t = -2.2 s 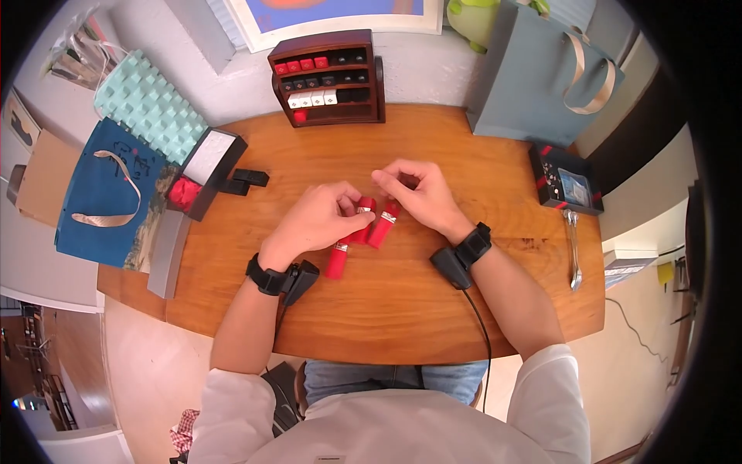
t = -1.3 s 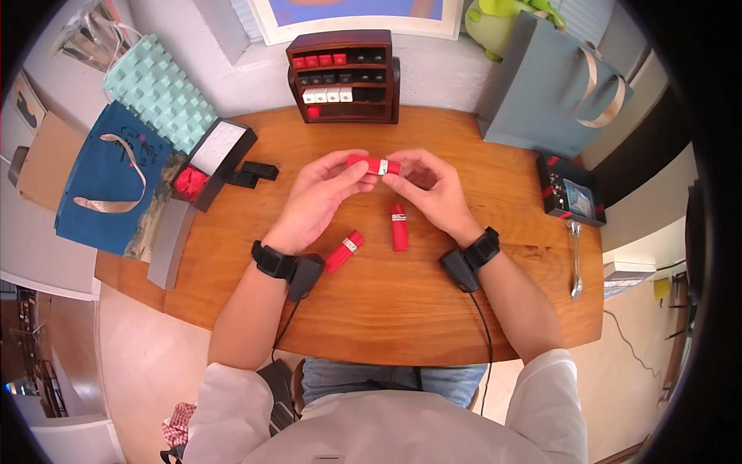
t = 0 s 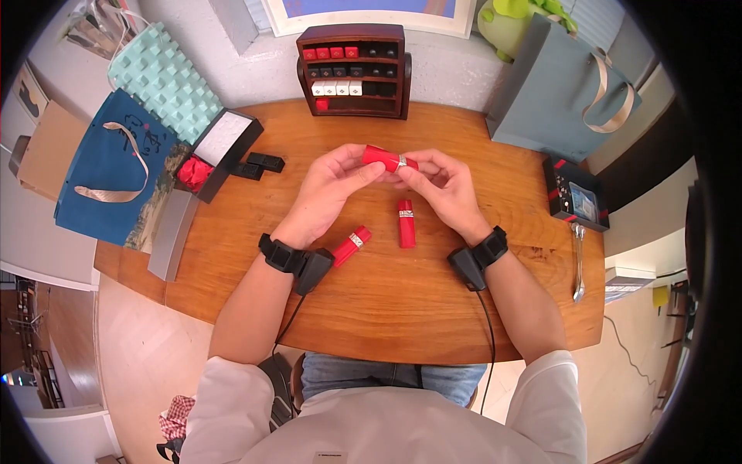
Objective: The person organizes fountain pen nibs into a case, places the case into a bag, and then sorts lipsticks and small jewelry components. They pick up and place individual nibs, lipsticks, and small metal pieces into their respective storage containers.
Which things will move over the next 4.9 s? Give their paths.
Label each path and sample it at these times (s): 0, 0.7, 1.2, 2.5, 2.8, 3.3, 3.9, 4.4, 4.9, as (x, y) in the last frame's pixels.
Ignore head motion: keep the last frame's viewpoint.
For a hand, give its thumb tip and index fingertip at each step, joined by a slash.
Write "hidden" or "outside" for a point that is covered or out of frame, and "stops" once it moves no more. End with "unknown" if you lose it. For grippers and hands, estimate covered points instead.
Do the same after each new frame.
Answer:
red lipstick with silver band: (391, 160) (389, 155) (390, 161) (340, 120) (332, 111) (339, 102) (342, 101) (341, 101) (361, 103)
left hand: (377, 166)/(384, 155) (364, 149)/(373, 148) (373, 158)/(379, 158) (326, 129)/(325, 123) (333, 118)/(323, 115) (342, 106)/(322, 119) (349, 120)/(332, 105) (373, 121)/(328, 104) (375, 115)/(341, 100)
right hand: (404, 173)/(398, 160) (410, 169)/(402, 158) (402, 178)/(400, 158) (401, 169)/(393, 166) (399, 173)/(393, 175) (397, 176)/(392, 180) stops

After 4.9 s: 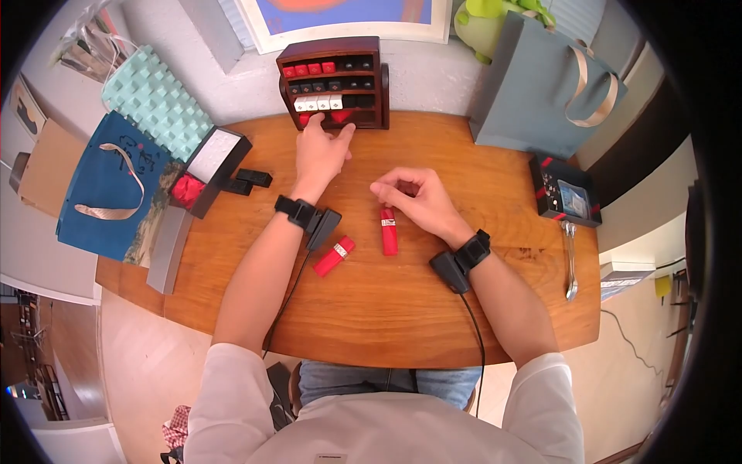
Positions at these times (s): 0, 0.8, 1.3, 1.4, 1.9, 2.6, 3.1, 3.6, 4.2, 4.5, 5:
red lipstick with silver band: (341, 116) (317, 119) stops
red lipstick with silver band: (388, 232) (388, 232) (391, 235) (391, 223) (365, 175) (369, 180) (364, 172) (364, 174) (367, 180) (368, 180) (360, 170)
left hand: (355, 127)/(323, 114) (341, 133)/(327, 144) (374, 237)/(399, 224) (375, 231)/(388, 217) (357, 177)/(369, 172) (350, 169)/(361, 172) (328, 155)/(349, 163) (330, 156)/(350, 165) (355, 178)/(360, 174) (359, 182)/(364, 173) (335, 164)/(345, 162)
right hand: (374, 189)/(374, 193) (376, 186)/(375, 191) (403, 155)/(397, 167) (402, 156)/(395, 168) (381, 192)/(375, 169) (381, 187)/(376, 177) (387, 183)/(381, 173) (385, 183)/(380, 175) (383, 187)/(378, 176) (381, 191)/(375, 176) (382, 176)/(375, 170)

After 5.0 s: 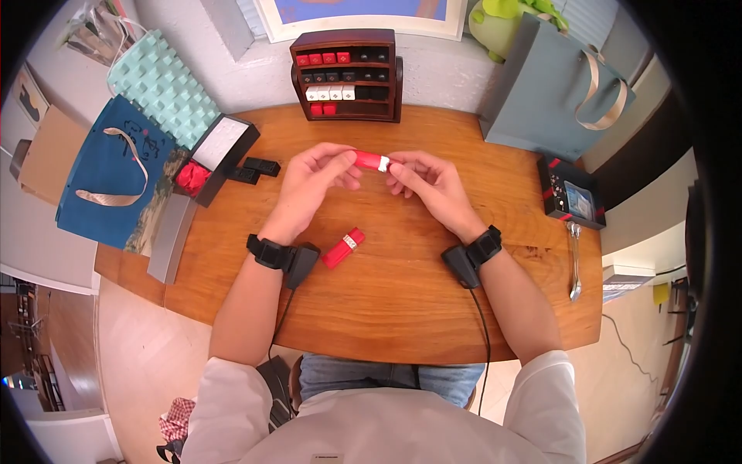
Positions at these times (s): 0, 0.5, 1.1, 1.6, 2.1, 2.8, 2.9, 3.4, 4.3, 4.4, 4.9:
red lipstick with silver band: (373, 161) (335, 114) (342, 108) stops
red lipstick with silver band: (343, 247) (343, 247) (343, 247) (360, 245) (385, 174) (383, 169) (384, 169) (381, 165) (386, 167) stops
left hand: (348, 154)/(357, 153) (334, 117)/(327, 119) (360, 128)/(336, 146) (372, 245)/(347, 240) (379, 170)/(388, 175) (368, 159)/(380, 162) (367, 158)/(380, 161) (355, 151)/(373, 157) (372, 165)/(379, 161) (374, 167)/(381, 163) (365, 156)/(378, 154)
right hand: (395, 169)/(388, 162) (392, 173)/(386, 172) (389, 178)/(385, 183) (389, 179)/(385, 184) (396, 172)/(389, 169) (396, 178)/(388, 165) (397, 177)/(388, 163) stops

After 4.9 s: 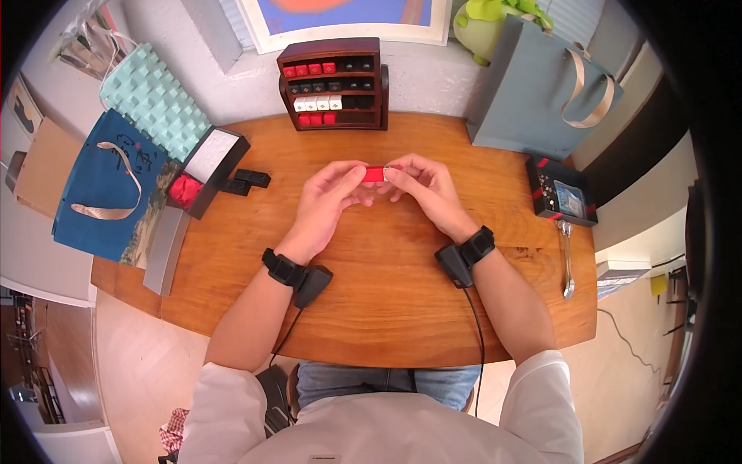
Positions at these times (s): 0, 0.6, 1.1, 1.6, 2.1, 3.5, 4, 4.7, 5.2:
red lipstick with silver band: (374, 174) (337, 125) (342, 117) stops
black rectangular lipstick: (253, 177) (253, 177) (253, 177) (253, 177) (253, 177) (253, 177) (372, 199) (369, 178) (368, 181)
black rectangular lipstick: (235, 187) (235, 187) (235, 187) (235, 187) (235, 187) (235, 187) (351, 207) stops
left hand: (352, 165)/(365, 163) (330, 129)/(331, 127) (344, 121)/(344, 124) (334, 117)/(347, 127) (341, 122)/(355, 128) (316, 184)/(323, 169) (355, 199)/(353, 178) (344, 181)/(353, 177) (334, 176)/(344, 180)
right hand: (390, 171)/(381, 171) (386, 175)/(378, 180) (383, 178)/(378, 184) (383, 180)/(379, 187) (382, 182)/(378, 187) (368, 215)/(364, 178) (364, 224)/(361, 170) (380, 187)/(375, 178) (387, 182)/(387, 182)

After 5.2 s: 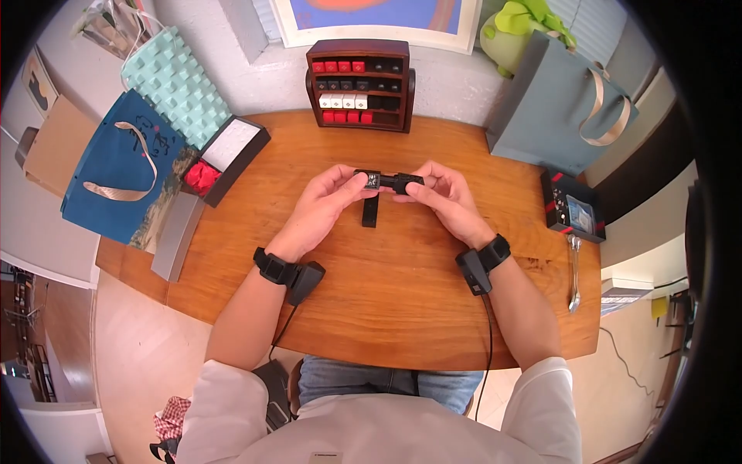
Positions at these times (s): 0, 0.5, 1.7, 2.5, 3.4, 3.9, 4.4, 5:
black rectangular lipstick: (390, 182) (389, 186) (374, 121) stops
black rectangular lipstick: (371, 208) (371, 208) (371, 208) (371, 208) (389, 186) (395, 180) (395, 178) (391, 195)
left hand: (358, 174)/(368, 178) (373, 188)/(378, 181) (384, 128)/(367, 127) (385, 127)/(369, 139) (381, 192)/(380, 173) (375, 176)/(387, 174) (371, 178)/(383, 174) (371, 187)/(380, 193)
right hand: (410, 184)/(409, 184) (401, 195)/(396, 187) (402, 184)/(394, 189) (400, 186)/(394, 192) (405, 180)/(393, 176) (406, 178)/(402, 182) (408, 180)/(402, 180) (412, 167)/(396, 172)

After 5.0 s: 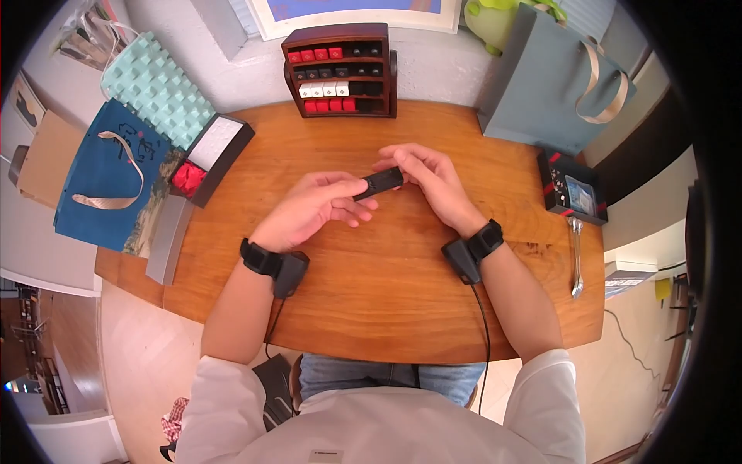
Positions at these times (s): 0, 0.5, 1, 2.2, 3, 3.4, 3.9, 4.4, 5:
black rectangular lipstick: (378, 183) (370, 122) (374, 108) stops
black jewelry box with red rose and white insert: (211, 158) (211, 158) (211, 158) (211, 158) (206, 157) (229, 156) (352, 190) (392, 206) (396, 205)
left hand: (355, 177)/(366, 181) (375, 124)/(367, 127) (381, 114)/(359, 119) (387, 120)/(376, 121) (223, 156)/(185, 133) (238, 175)/(209, 139) (350, 227)/(344, 155) (386, 249)/(380, 163) (377, 248)/(377, 163)
right hand: (397, 153)/(381, 159) (401, 150)/(382, 159) (396, 155)/(381, 164) (391, 161)/(380, 168) (390, 166)/(382, 175) (390, 165)/(382, 176) (453, 121)/(434, 145) (506, 134)/(512, 133) (556, 169)/(554, 162)

